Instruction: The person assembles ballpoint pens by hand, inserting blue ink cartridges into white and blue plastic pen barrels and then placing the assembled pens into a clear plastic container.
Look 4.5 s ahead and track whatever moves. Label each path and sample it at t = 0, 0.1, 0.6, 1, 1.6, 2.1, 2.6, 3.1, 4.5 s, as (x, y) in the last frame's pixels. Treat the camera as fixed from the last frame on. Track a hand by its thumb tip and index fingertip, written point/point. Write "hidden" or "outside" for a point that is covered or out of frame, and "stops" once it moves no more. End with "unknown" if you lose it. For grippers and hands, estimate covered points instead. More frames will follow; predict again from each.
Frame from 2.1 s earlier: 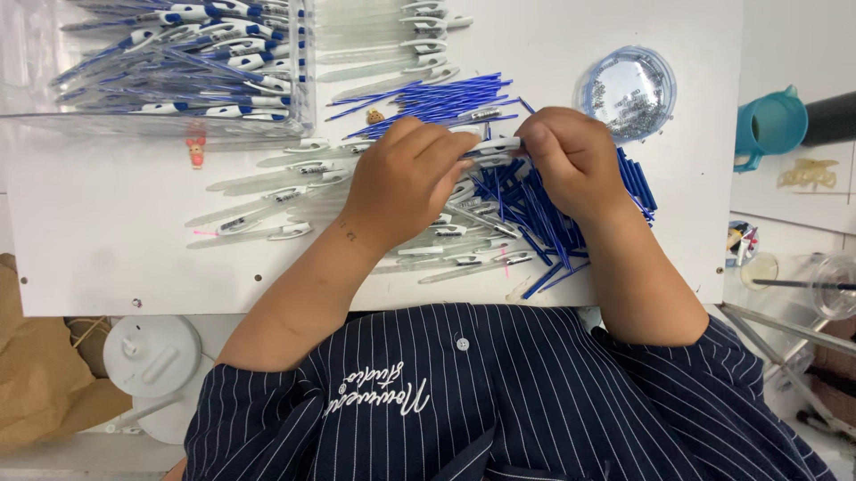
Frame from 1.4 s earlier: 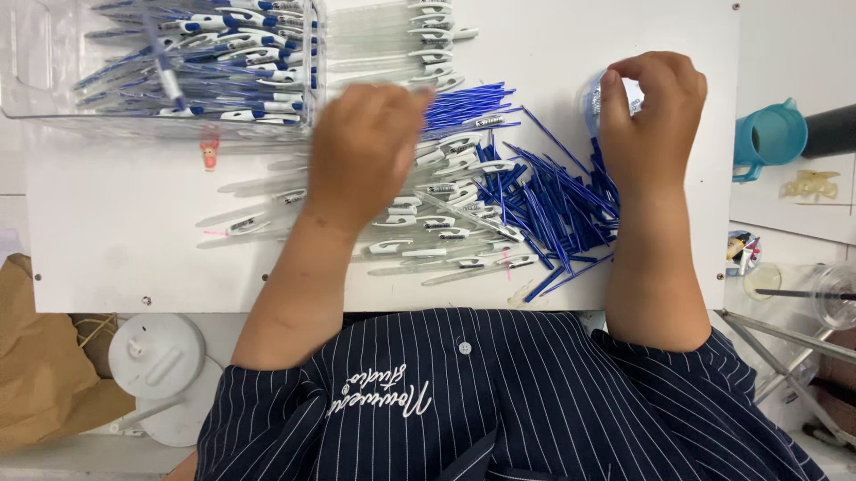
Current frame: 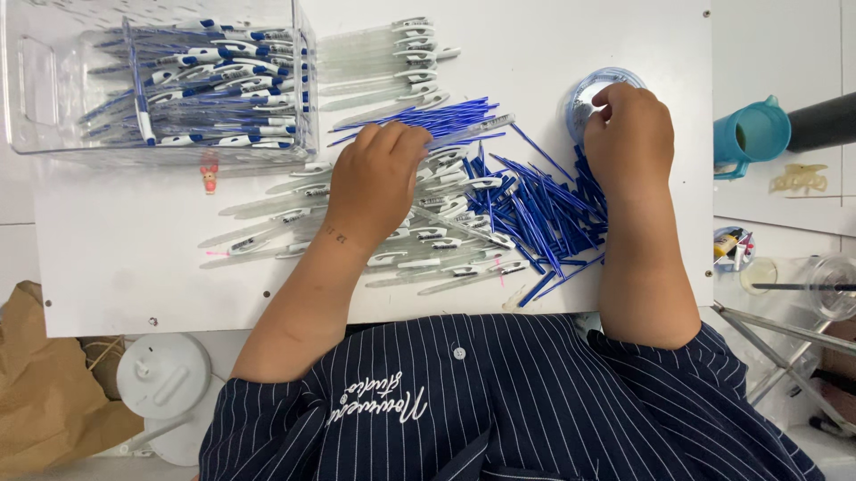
clear pen barrel with white clip: (444, 139) (442, 138) (445, 143) (451, 146) (449, 151) (452, 152) (474, 149) (476, 149) (467, 145)
left hand: (413, 153)/(425, 143) (411, 155)/(424, 142) (417, 159)/(425, 147) (421, 161)/(427, 152) (417, 168)/(428, 154) (419, 168)/(431, 153) (429, 161)/(438, 148) stops
right hand: (608, 115)/(596, 104) (607, 114)/(599, 106) (603, 113)/(604, 108) (605, 112)/(612, 105) (597, 124)/(599, 112) (594, 120)/(593, 108) (555, 129)/(543, 121) (561, 126)/(551, 125) (553, 125)/(546, 118)

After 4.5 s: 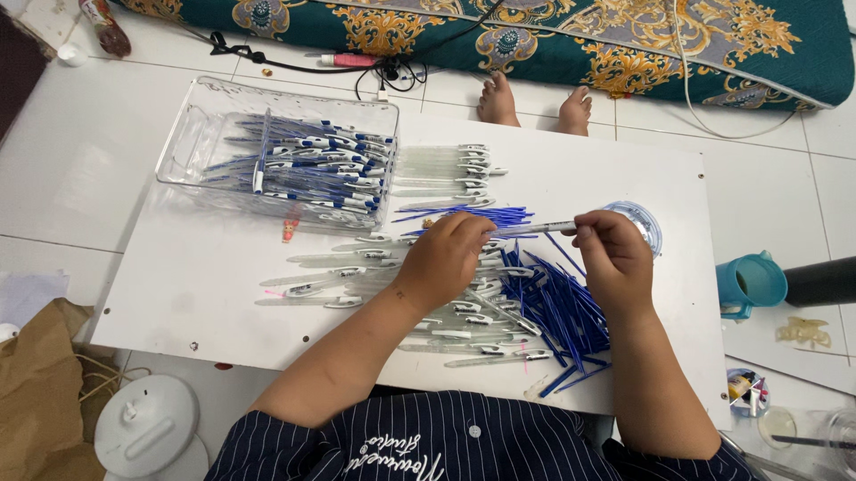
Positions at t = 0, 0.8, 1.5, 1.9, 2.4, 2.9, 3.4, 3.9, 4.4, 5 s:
clear pen barrel with white clip: (515, 231) (506, 235) (494, 213) (503, 222) (494, 217) (495, 216) (510, 233) stops
thin blue ink cartridge: hidden hidden hidden (512, 224) (614, 201) (617, 204) (546, 230) hidden hidden hidden
right hand: (585, 227)/(579, 221) (565, 230)/(558, 217) (546, 241)/(541, 231) (549, 238)/(546, 234) (681, 204)/(672, 205) (691, 204)/(681, 205) (605, 217)/(601, 218) (570, 250)/(571, 238) (570, 282)/(566, 270) (569, 243)/(574, 236)

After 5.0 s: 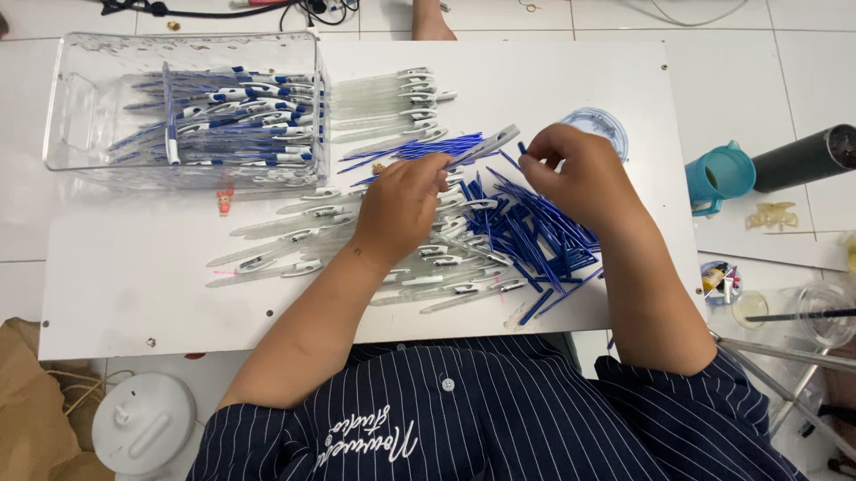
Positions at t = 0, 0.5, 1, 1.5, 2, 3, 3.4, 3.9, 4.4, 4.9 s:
short blue pen plunger: (526, 152) (547, 134) (524, 162) (520, 173) (533, 149) (519, 158) (521, 154) (524, 148) (527, 143) hidden
left hand: (441, 174)/(450, 165) (442, 173)/(452, 162) (437, 172)/(449, 162) (429, 171)/(446, 165) (437, 174)/(447, 170) (436, 175)/(440, 184) (439, 179)/(441, 190) (441, 179)/(441, 189) (441, 174)/(449, 180) (441, 179)/(445, 187)
right hand: (525, 167)/(530, 158) (545, 137)/(542, 125) (521, 160)/(519, 146) (501, 183)/(496, 148) (557, 131)/(553, 142) (526, 144)/(518, 156) (527, 143)/(519, 185) (539, 134)/(518, 167) (531, 144)/(527, 134) (531, 144)/(520, 152)

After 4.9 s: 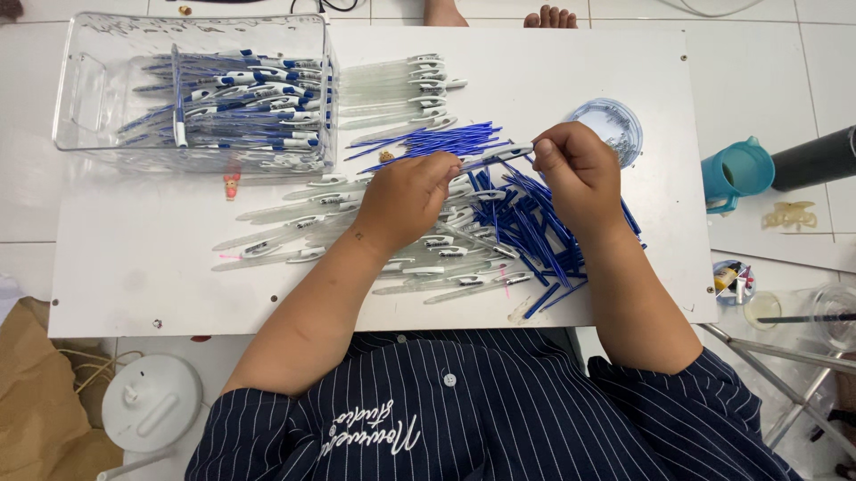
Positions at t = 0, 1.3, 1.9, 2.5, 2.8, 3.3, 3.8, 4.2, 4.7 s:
clear pen barrel with white clip: (473, 163) (154, 100) stops
clear pen barrel with white clip: hidden hidden hidden hidden hidden hidden hidden (408, 176) (427, 181)
left hand: (452, 170)/(455, 178) (423, 172)/(428, 151) (427, 167)/(427, 158) (442, 189)/(435, 191) (442, 180)/(436, 182) (439, 173)/(434, 175) (441, 178)/(434, 178) (448, 177)/(452, 152) (463, 186)/(468, 167)
right hand: (546, 136)/(534, 144) (579, 128)/(581, 112) (581, 146)/(588, 135) (581, 138)/(581, 136) (598, 130)/(598, 126) (603, 117)/(610, 115) (593, 142)/(592, 141) (600, 116)/(590, 106) (512, 167)/(517, 153)

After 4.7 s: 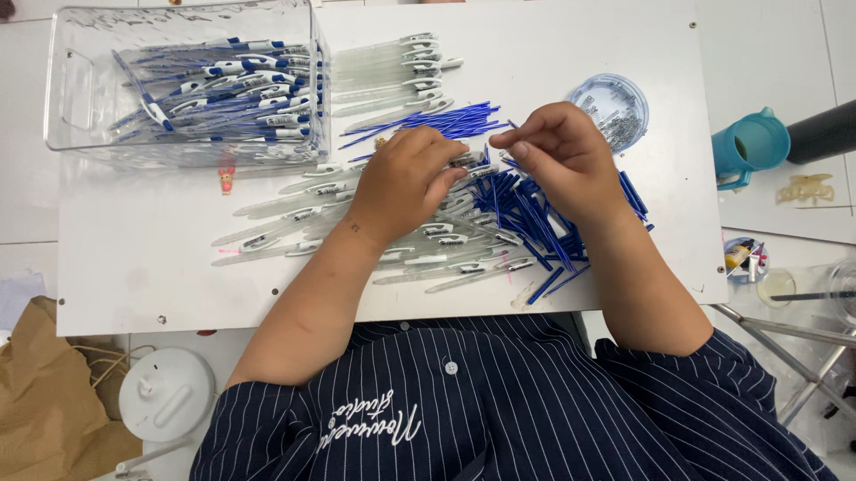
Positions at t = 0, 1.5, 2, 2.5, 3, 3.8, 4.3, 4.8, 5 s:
clear pen barrel with white clip: (423, 167) (400, 150) (402, 152) (407, 158) (407, 161) (400, 155) (406, 162) stops
thin blue ink cartridge: hidden (469, 138) (539, 101) (509, 126) hidden hidden hidden hidden hidden
left hand: (461, 170)/(464, 151) (439, 146)/(438, 127) (440, 147)/(439, 131) (447, 152)/(442, 135) (449, 158)/(446, 141) (438, 152)/(438, 135) (445, 156)/(442, 140) (443, 161)/(448, 145) (443, 162)/(448, 146)
right hand: (510, 148)/(515, 133) (514, 129)/(512, 124) (613, 82)/(604, 87) (573, 103)/(568, 109) (536, 122)/(524, 112) (564, 123)/(565, 116) (596, 144)/(604, 155) (579, 165)/(578, 159) (573, 162)/(573, 154)

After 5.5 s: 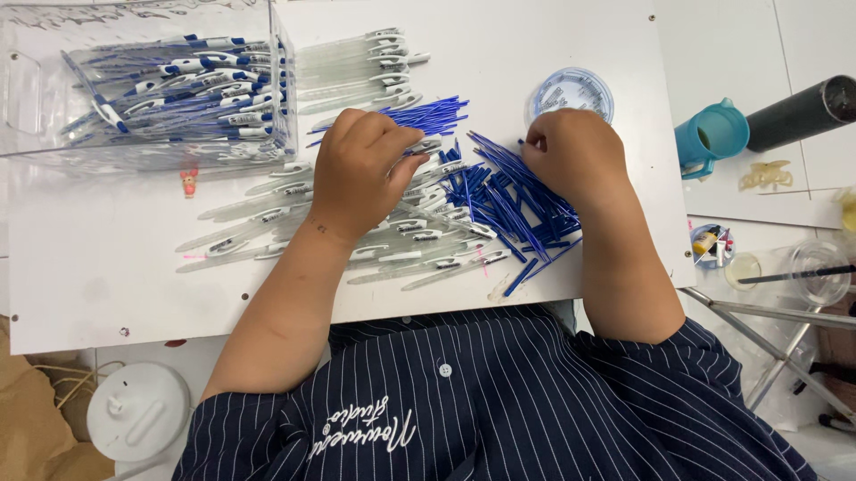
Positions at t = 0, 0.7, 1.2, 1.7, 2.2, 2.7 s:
clear pen barrel with white clip: (381, 156) (393, 161) (398, 164) (397, 169) (394, 169) (389, 163)
short blue pen plunger: (524, 143) (457, 152) (461, 152) (458, 158) (458, 158) (451, 154)
left hand: (415, 153)/(419, 137) (425, 156)/(432, 141) (433, 168)/(439, 151) (436, 169)/(439, 147) (427, 170)/(434, 150) (416, 173)/(417, 152)
right hand: (534, 146)/(533, 140) (469, 147)/(463, 143) (465, 149)/(464, 138) (465, 145)/(469, 142) (458, 145)/(463, 141) (472, 145)/(470, 135)

